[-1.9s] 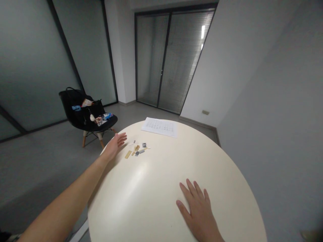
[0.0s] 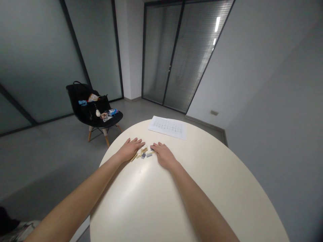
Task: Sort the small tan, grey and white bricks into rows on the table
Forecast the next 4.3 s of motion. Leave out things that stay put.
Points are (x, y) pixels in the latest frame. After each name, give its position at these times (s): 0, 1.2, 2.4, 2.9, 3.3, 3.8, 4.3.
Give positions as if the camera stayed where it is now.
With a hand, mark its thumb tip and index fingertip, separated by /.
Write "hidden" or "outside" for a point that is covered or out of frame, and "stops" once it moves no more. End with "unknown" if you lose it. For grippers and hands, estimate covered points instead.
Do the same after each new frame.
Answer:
wide tan plate: (134, 158) hidden (160, 214) (163, 207) (165, 202) stops
tan 2x4 brick: (144, 150) (162, 173) (180, 201) stops
long thin tan plate: hidden (168, 180) (185, 215) stops
bunch of small mixed bricks: (146, 155) (159, 178) (178, 209) stops
left hand: (139, 148)/(145, 143) (154, 171)/(163, 165) (165, 208)/(168, 192) (165, 226)/(169, 201) (171, 195)/(171, 183) (176, 185)/(179, 182) (181, 186)/(180, 183)
right hand: (157, 151)/(150, 146) (177, 181)/(168, 172) (204, 219)/(195, 206) (201, 223)/(195, 209) (204, 200)/(198, 195) (200, 192)/(195, 187) (200, 191)/(195, 186)

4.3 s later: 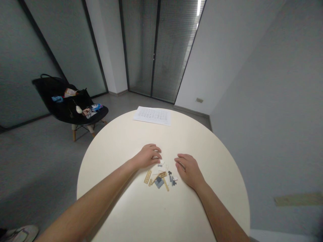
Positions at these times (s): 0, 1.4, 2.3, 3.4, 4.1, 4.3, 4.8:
white plate: hidden (188, 156) (185, 148) stops
left hand: (161, 162)/(162, 160) (158, 160)/(160, 160) (158, 160)/(160, 160) (162, 169)/(163, 168) (164, 169)/(164, 170) (164, 171)/(163, 170) (162, 171)/(163, 172)
right hand: (178, 164)/(175, 161) (190, 153)/(190, 156) (187, 147)/(186, 149) (190, 153)/(189, 154) stops

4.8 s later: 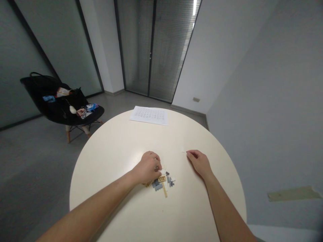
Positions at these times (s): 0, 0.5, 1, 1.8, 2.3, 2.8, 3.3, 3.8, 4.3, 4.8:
thin white plate: (163, 172) (163, 168) (162, 161) (187, 153) (187, 152) (185, 151) stops
left hand: (160, 173)/(160, 173) (161, 169)/(159, 169) (160, 159)/(157, 158) (161, 156)/(156, 156) (157, 157)/(154, 157) (157, 156)/(154, 156) (157, 156)/(153, 156) (157, 157)/(153, 156) (152, 158)/(152, 158) (150, 161)/(151, 163)
right hand: (188, 153)/(187, 153) (189, 153)/(187, 153) (179, 156)/(178, 157) (188, 147)/(188, 150) (191, 149)/(189, 149) (188, 151)/(187, 149) stops

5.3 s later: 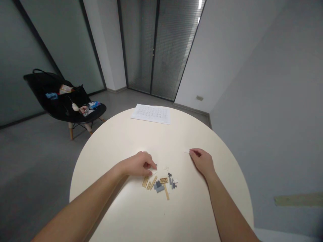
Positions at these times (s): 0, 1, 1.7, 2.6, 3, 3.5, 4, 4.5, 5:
small white brick: (154, 173) (155, 172) (156, 164) (163, 163) (164, 162) (181, 157) (189, 155) (188, 157) (187, 158)
left hand: (149, 175)/(156, 171) (152, 178)/(156, 171) (155, 167)/(154, 164) (162, 165)/(158, 161) (163, 163)/(159, 161) (160, 159)/(158, 159) stops
right hand: (191, 151)/(190, 151) (192, 151)/(191, 151) (192, 151)/(191, 151) (166, 166)/(164, 167) (166, 164)/(165, 165) (182, 157)/(182, 154) (192, 155)/(190, 154) (190, 159)/(189, 156) (187, 159)/(186, 158)

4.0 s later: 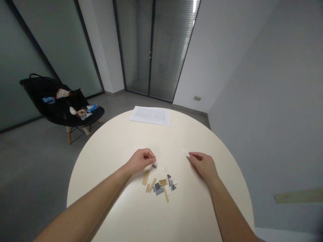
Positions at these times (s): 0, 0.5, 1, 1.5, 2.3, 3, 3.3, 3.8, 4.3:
left hand: (156, 160)/(154, 160) (157, 161)/(154, 161) (156, 161)/(154, 161) (157, 160)/(154, 161) (163, 179)/(165, 176) (166, 192)/(165, 189) (164, 191)/(163, 190) (151, 170)/(156, 172) (150, 166)/(154, 168)
right hand: (190, 156)/(189, 155) (189, 159)/(188, 157) (186, 160)/(185, 158) (186, 160)/(184, 160) (182, 162)/(181, 164) (184, 160)/(182, 162) (184, 160)/(183, 162) (190, 156)/(189, 158) (193, 156)/(192, 157)

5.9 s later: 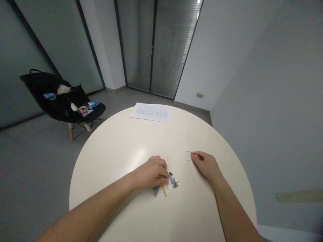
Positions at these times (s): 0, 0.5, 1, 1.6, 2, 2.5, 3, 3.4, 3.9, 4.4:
wide tan plate: (147, 176) (147, 176) (147, 174) (147, 174) (149, 166) (149, 165) hidden hidden hidden (148, 166)
long thin tan plate: (164, 191) (164, 191) (164, 191) (164, 191) (164, 191) (164, 191) (164, 191) (159, 188) (158, 188) (171, 179)
left hand: (168, 182)/(169, 182) (148, 161)/(151, 161) (144, 180)/(151, 169) (144, 176)/(147, 173) (149, 165)/(147, 168) (148, 165)/(146, 165) (148, 186)/(156, 175) (148, 188)/(155, 177) (148, 179)/(154, 170) (146, 169)/(149, 165)
right hand: (193, 155)/(191, 155) (192, 156)/(190, 156) (184, 163)/(182, 163) (184, 164)/(181, 164) (180, 170)/(177, 170) (179, 171)/(176, 172) (169, 190)/(166, 194) (163, 200)/(166, 194) (168, 189)/(167, 194) (178, 180)/(176, 183)

